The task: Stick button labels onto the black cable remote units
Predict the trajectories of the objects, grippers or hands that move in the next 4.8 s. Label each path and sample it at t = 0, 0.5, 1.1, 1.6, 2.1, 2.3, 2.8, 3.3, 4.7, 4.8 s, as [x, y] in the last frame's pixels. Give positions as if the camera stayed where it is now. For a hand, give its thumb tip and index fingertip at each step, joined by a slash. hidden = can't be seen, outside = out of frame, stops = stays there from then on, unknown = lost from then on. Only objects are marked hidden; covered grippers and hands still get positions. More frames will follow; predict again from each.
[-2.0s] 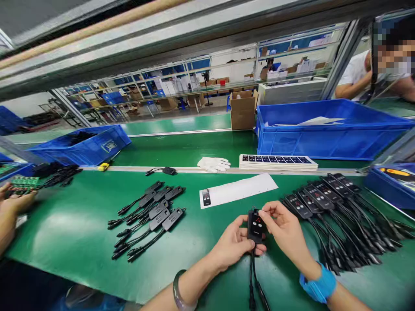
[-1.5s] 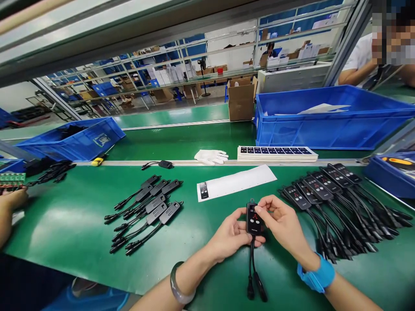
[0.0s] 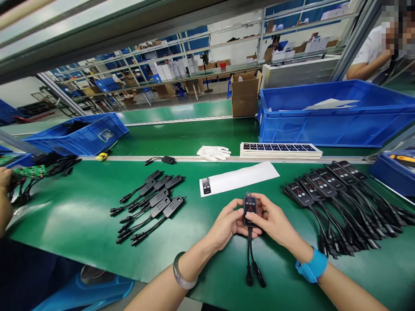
black cable remote unit: [250, 212] [249, 212] [299, 190] [302, 185] stops
black cable remote unit: [172, 207] [172, 207] [172, 207] [172, 207] [172, 207] [164, 208] [233, 196] [255, 216] stops
black button label: [250, 209] [249, 208] [298, 188] hidden hidden hidden hidden hidden hidden hidden
black button label: [206, 186] [206, 186] [206, 186] [206, 186] [224, 188] [249, 192] [261, 202] [256, 214] stops
left hand: [247, 208]/[250, 208] [254, 209]/[249, 206] [251, 214]/[244, 190] [254, 220]/[244, 186] [208, 192]/[209, 181] [174, 205]/[177, 202] [243, 196]/[239, 193] [258, 236]/[257, 206] [261, 233]/[259, 212] [260, 229]/[258, 211]
right hand: [247, 213]/[248, 197] [252, 208]/[245, 195] [311, 194]/[305, 182] [216, 180]/[213, 178] [236, 182]/[236, 181] [261, 191]/[261, 191] [271, 192]/[269, 195] [257, 201]/[258, 204] [256, 203]/[258, 192] [254, 203]/[258, 195]

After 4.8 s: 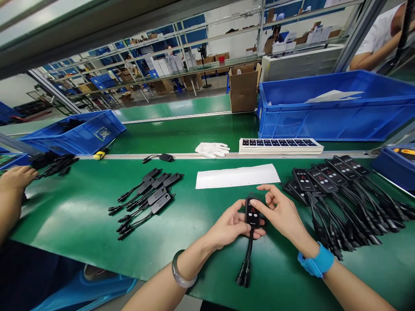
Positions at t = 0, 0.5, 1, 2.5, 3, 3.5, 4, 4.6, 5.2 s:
black cable remote unit: [253, 214] [245, 206] [251, 193] hidden hidden hidden hidden hidden hidden
black button label: [254, 213] [245, 203] [250, 191] hidden hidden hidden hidden hidden hidden
bunch of black cable remotes: [313, 183] [313, 183] [313, 183] [313, 183] [299, 192] [274, 220] [274, 217] [267, 212] [270, 214]
left hand: [258, 227]/[256, 208] [246, 201]/[249, 198] [242, 196]/[247, 186] unknown
right hand: [253, 200]/[257, 192] [246, 209]/[243, 188] [253, 201]/[248, 180] [306, 139]/[304, 140] [305, 209]/[305, 213] [299, 234]/[297, 233] [308, 211]/[307, 214] [293, 214]/[294, 214] [278, 221]/[276, 203]

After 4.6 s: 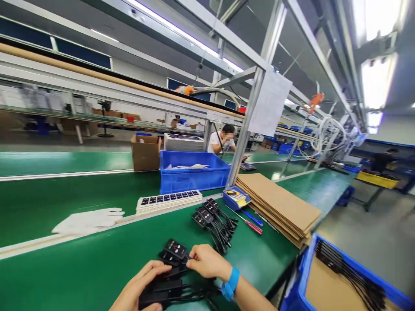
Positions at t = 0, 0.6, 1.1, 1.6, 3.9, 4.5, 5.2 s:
bunch of black cable remotes: [165, 276] [169, 276] [166, 294] [164, 293] [335, 254] [332, 273] [321, 264]
right hand: [189, 263]/[191, 262] [176, 280]/[174, 260] [210, 229]/[213, 220] [204, 230]/[201, 225] [348, 250]/[315, 238] [324, 289]/[329, 262] [256, 227]/[256, 212]

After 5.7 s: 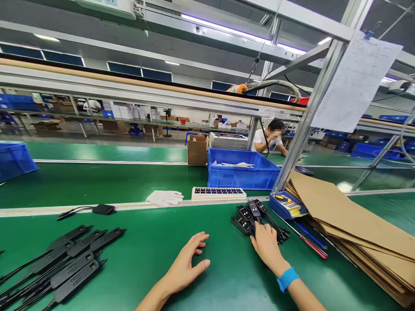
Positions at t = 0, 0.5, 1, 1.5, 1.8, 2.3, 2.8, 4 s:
bunch of black cable remotes: [245, 222] [220, 255] [219, 260] [228, 269] [232, 275] [224, 271] [227, 269] [226, 260]
left hand: [207, 260]/[209, 237] [221, 278]/[209, 231] [218, 284]/[213, 238] [229, 281]/[222, 267] outside/[229, 289] [222, 298]/[225, 247] [225, 300]/[229, 248] [209, 245]/[216, 230]
right hand: [254, 235]/[254, 224] [239, 272]/[230, 250] [220, 255]/[222, 254] [231, 255]/[228, 238] [230, 255]/[228, 238] [231, 258]/[225, 247] [248, 232]/[242, 223] [227, 303]/[226, 236]

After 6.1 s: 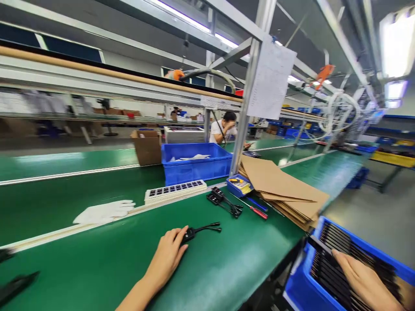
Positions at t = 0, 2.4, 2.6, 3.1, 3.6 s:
bunch of black cable remotes: [216, 196] [191, 239] [187, 237] [185, 230] [167, 227]
left hand: [186, 243]/[189, 229] [190, 269]/[188, 234] [187, 261]/[175, 223] [184, 251]/[172, 225] [170, 251]/[166, 219]
right hand: [328, 255]/[327, 259] [191, 229]/[184, 220] [186, 247]/[184, 223] unknown

